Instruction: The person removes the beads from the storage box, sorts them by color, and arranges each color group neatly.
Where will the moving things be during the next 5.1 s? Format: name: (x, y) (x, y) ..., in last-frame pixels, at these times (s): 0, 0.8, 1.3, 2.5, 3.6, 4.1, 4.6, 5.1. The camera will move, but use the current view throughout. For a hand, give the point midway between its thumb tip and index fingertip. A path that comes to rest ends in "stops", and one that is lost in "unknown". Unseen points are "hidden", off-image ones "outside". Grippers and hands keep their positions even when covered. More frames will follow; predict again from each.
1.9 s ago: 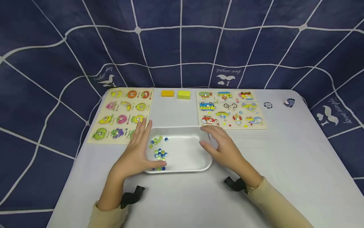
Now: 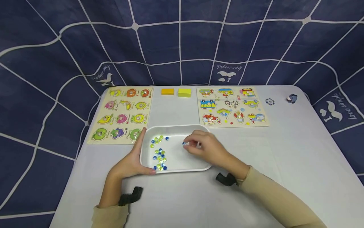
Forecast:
blue glass bead: (184, 144) (228, 134) hidden (228, 134) stops
green glass bead: hidden hidden hidden (162, 159) (228, 146) stops
right hand: (183, 147) (227, 136) (201, 138) (160, 163) (229, 148) (187, 144) (160, 156) (157, 157)

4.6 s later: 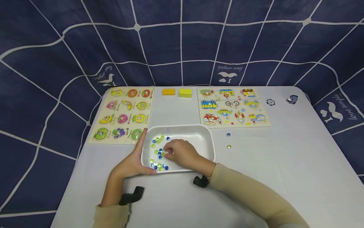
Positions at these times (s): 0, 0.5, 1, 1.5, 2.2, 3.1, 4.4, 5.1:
green glass bead: (163, 154) (162, 154) (171, 149) (229, 136) (234, 144) stops
blue glass bead: (167, 168) (167, 168) (167, 168) (167, 168) (167, 168) (167, 168) (177, 152) (236, 135)
right hand: (161, 155) (158, 157) (167, 153) (227, 140) (230, 145) (166, 169) (176, 156) (237, 138)

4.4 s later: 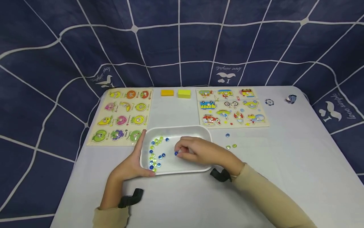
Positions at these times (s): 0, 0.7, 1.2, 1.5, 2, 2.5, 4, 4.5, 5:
blue glass bead: (176, 153) (236, 135) stops
blue glass bead: (164, 155) (164, 155) (164, 155) (164, 155) (164, 155) (162, 155) (217, 131) (242, 135) (242, 135)
right hand: (175, 157) (236, 138) (221, 132) (179, 147) (161, 155) (157, 158) (215, 135) (242, 138) (212, 137)

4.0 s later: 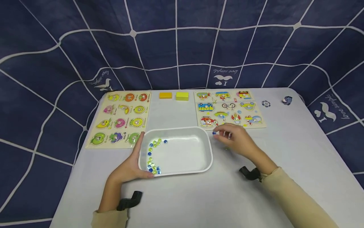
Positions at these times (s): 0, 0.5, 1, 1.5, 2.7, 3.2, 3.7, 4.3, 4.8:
blue glass bead: (214, 132) (240, 136) stops
blue glass bead: hidden hidden hidden hidden (157, 173) (163, 153) (228, 130) (245, 136) (245, 135)
right hand: (212, 136) (239, 139) (209, 138) (159, 168) (153, 177) (160, 155) (226, 132) (246, 138) (206, 137)

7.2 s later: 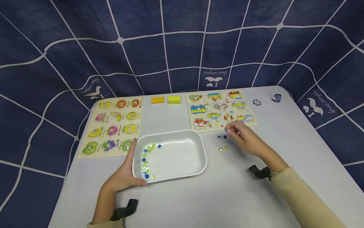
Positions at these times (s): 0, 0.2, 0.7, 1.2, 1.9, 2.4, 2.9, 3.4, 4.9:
blue glass bead: (226, 130) (241, 130) (242, 134) stops
green glass bead: (153, 177) (153, 177) (153, 177) (153, 177) (153, 177) (152, 177) (156, 164) (213, 135) (232, 147)
right hand: (226, 132) (240, 132) (243, 136) (211, 133) (151, 175) (150, 182) (154, 167) (212, 139) (155, 165)

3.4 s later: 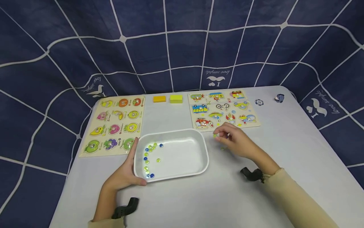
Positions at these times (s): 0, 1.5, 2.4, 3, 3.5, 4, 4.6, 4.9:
green glass bead: (215, 135) (234, 147) stops
green glass bead: (158, 160) (158, 160) (158, 158) (164, 156) (203, 143) (243, 145) stops
right hand: (214, 139) (157, 165) (152, 164) (159, 158) (199, 147) (241, 148) (222, 143) (178, 153)

